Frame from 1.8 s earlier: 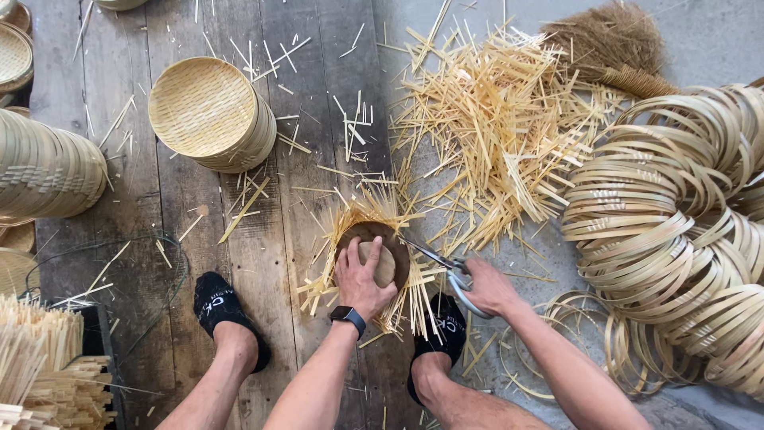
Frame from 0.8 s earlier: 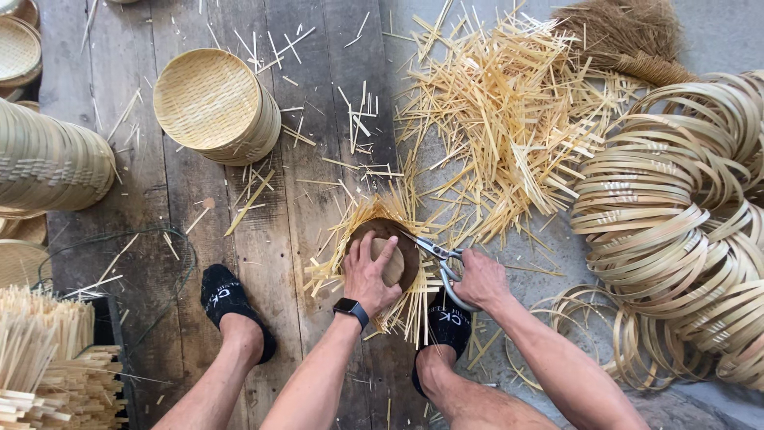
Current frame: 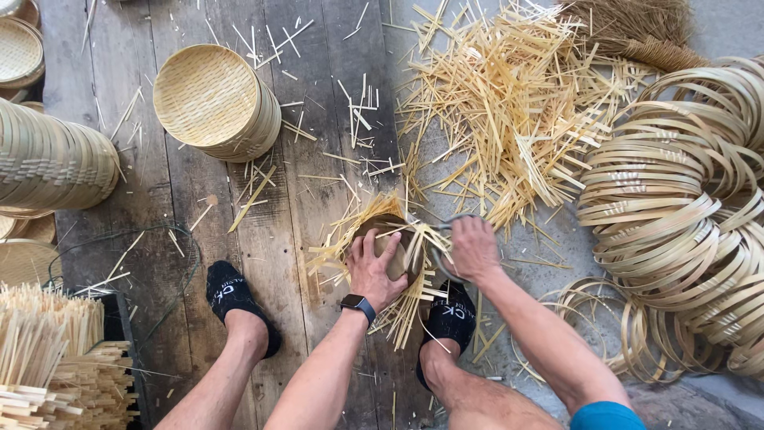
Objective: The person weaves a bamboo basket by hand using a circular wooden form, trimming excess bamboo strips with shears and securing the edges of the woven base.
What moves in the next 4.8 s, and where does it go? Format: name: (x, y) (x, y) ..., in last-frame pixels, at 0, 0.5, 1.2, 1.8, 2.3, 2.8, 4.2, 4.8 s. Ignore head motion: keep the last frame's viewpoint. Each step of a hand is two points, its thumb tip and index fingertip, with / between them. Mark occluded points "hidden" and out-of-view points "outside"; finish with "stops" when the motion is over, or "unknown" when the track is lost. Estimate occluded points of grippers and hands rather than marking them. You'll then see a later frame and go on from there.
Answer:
large metal shears: (437, 232) (428, 225) (449, 233) (447, 240) (447, 243) (445, 241) (435, 232) (436, 230)
round wooden form with knob: (386, 250) (385, 255) (379, 257) (374, 258) (377, 256) (372, 258) stops
shallow round woven bamboo basket: (381, 250) (382, 255) (379, 257) (374, 258) (377, 256) (372, 258) stops
left hand: (405, 279)/(399, 234) (399, 282)/(404, 238) (391, 282)/(392, 234) (404, 263)/(348, 237) (399, 277)/(372, 230) (405, 274)/(386, 233) (401, 292)/(393, 245) (392, 303)/(405, 260)
right hand: (441, 244)/(462, 231) (438, 240)/(455, 223) (466, 241)/(472, 231) (455, 254)/(475, 240) (456, 248)/(467, 237) (447, 248)/(467, 231) (462, 238)/(468, 239) (454, 243)/(468, 243)

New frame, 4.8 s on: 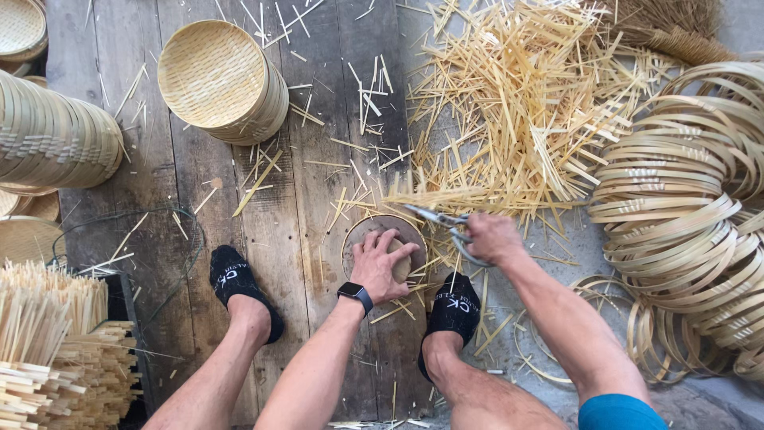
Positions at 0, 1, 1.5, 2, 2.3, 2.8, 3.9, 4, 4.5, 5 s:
large metal shears: (446, 221) (499, 205) (487, 211) stops
round wooden form with knob: (386, 251) (381, 268) (387, 271) (388, 265) (388, 268) (388, 258) (418, 259) (449, 253) (501, 246) (504, 247)
shallow round woven bamboo basket: (384, 252) (382, 269) (388, 273) (388, 266) (388, 270) (387, 259) (378, 242) (368, 242) (363, 218) (210, 68)
left hand: (401, 292)/(416, 249) (387, 222)/(378, 216) (404, 229)/(396, 223) (351, 254)/(345, 251) (354, 258)/(347, 255) (369, 284)/(372, 280) (352, 224)/(357, 223) (334, 212)/(340, 215) (386, 258)/(391, 236) (234, 121)/(246, 108)
right hand: (465, 234)/(479, 235) (496, 239)/(522, 215) (419, 259)/(423, 259) (454, 241)/(449, 241) (426, 265)/(428, 266) (421, 271)/(420, 278) (434, 264)/(431, 236) (466, 254)/(468, 227) (483, 252)/(521, 228) (485, 257)/(520, 230)

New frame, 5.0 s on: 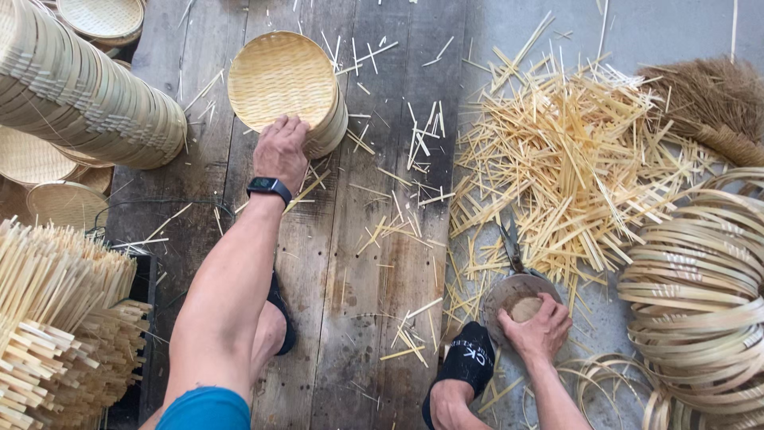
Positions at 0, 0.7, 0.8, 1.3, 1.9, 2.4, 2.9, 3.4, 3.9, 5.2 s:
round wooden form with knob: (523, 307) (524, 306) (524, 309) (421, 270) (423, 258) (423, 258) hidden hidden hidden hidden
woven bamboo mat with loose strip ends: hidden hidden hidden outside outside outside (348, 252) (405, 278) (403, 274) (403, 256)
thin bamboo hoop: hidden hidden hidden hidden hidden hidden hidden hidden (582, 429) (591, 412)
left hand: (292, 134)/(306, 124) (302, 136)/(309, 123) (308, 140)/(307, 117) (381, 254)/(387, 253) (16, 359)/(34, 331) outside (384, 339)/(397, 315) (393, 311)/(368, 276) (395, 310)/(366, 273) (406, 323)/(420, 284)
right hand: (503, 313)/(544, 294) (502, 313)/(544, 292) (503, 315)/(544, 293) (469, 279)/(450, 275) (463, 302)/(462, 293) (459, 304)/(458, 296) (509, 311)/(469, 304) (475, 309)/(478, 306) (426, 321)/(447, 293) (625, 403)/(630, 399)

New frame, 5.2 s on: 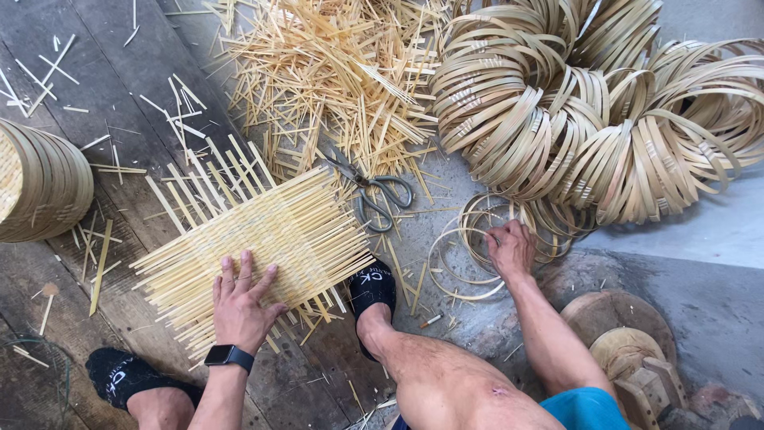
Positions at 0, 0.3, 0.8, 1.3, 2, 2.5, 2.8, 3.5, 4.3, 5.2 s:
woven bamboo mat with loose strip ends: (257, 253) (259, 258) (259, 273) stops
thin bamboo hoop: (470, 260) (421, 267) (335, 316) (330, 311) (306, 284) (320, 284) (300, 302) (339, 164) (381, 14) (381, 14)
thin bamboo hoop: hidden hidden hidden hidden hidden hidden (484, 271) (491, 247) (337, 367) (263, 344)
left hand: (288, 308)/(276, 267) (292, 267)/(269, 252) (257, 244)/(281, 288) (242, 260)/(283, 279) (212, 300)/(246, 302) (223, 316)/(253, 331) (207, 310)/(209, 340) (226, 294)/(219, 284) (238, 255)/(272, 308) (185, 296)/(211, 304)
right hand: (487, 236)/(489, 231) (418, 216)/(416, 210) (291, 281)/(279, 277) (280, 272)/(282, 253) (329, 230)/(335, 256) (337, 233)/(347, 257) (330, 255)/(341, 278) (472, 222)/(479, 209) (287, 319)/(271, 307) (300, 237)/(302, 257)

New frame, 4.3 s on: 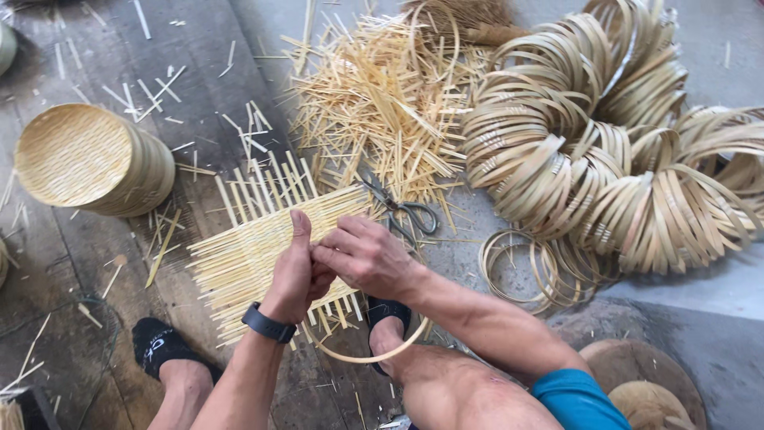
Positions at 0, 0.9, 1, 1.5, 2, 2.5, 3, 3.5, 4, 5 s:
woven bamboo mat with loose strip ends: (284, 257) (284, 257) (284, 257) (284, 257) (284, 257) (295, 255) (296, 261) (292, 256) (290, 255) (293, 231)
thin bamboo hoop: (368, 301) (305, 284) (298, 286) (287, 286) (292, 260) (293, 260) (296, 268) (294, 264) (290, 262) (293, 240)
left hand: (292, 214)/(311, 266) (241, 246)/(259, 257) (244, 242)/(257, 258) (234, 248)/(239, 269) (256, 274)/(248, 265) (257, 275)/(250, 271) (262, 282)/(252, 278) (257, 273)/(252, 274) (256, 268)/(250, 267) (282, 212)/(284, 210)
right hand: (327, 267)/(317, 252) (344, 208)/(341, 229) (336, 209)/(342, 236) (335, 218)/(345, 241) (333, 239)/(336, 232) (336, 240)/(338, 234) (336, 242)/(339, 235) (336, 240)/(340, 233) (328, 235)/(327, 226) (284, 293)/(268, 268)

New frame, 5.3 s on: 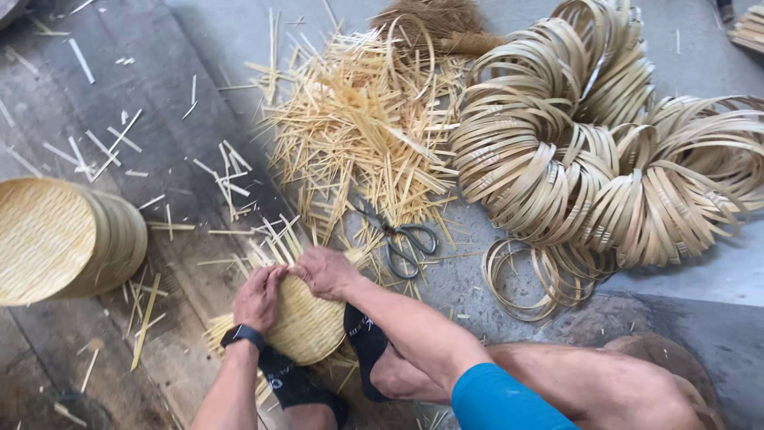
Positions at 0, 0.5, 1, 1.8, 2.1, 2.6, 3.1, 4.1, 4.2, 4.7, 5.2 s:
large metal shears: (389, 231) (389, 231) (389, 231) (402, 239) (401, 242) (425, 274) (378, 271) (382, 256) (389, 258) (397, 262) hidden
round wooden form with knob: hidden hidden hidden (318, 314) (310, 311) (308, 310) (325, 296) (325, 305) stops
woven bamboo mat with loose strip ends: (298, 313) (299, 311) (301, 320) (312, 318) (306, 315) (309, 313) (322, 298) (321, 307) (317, 308) (321, 305) (320, 302)
left hand: (277, 272)/(282, 270) (276, 266)/(276, 271) (302, 287)/(271, 275) (331, 330)/(295, 297) (345, 312)/(309, 283) (327, 350)/(322, 310) (353, 307)/(307, 280) (351, 334)/(325, 284) (362, 321)/(311, 284) (350, 325)/(324, 281) (353, 329)/(317, 288)
right hand: (291, 272)/(301, 262) (295, 258)/(307, 267) (341, 244)/(339, 245) (432, 268)/(436, 240) (420, 272)/(423, 242) (432, 301)/(434, 285) (387, 289)/(400, 265) (397, 261)/(399, 253) (405, 261)/(408, 255) (401, 264)/(399, 252) (401, 259)/(406, 252)

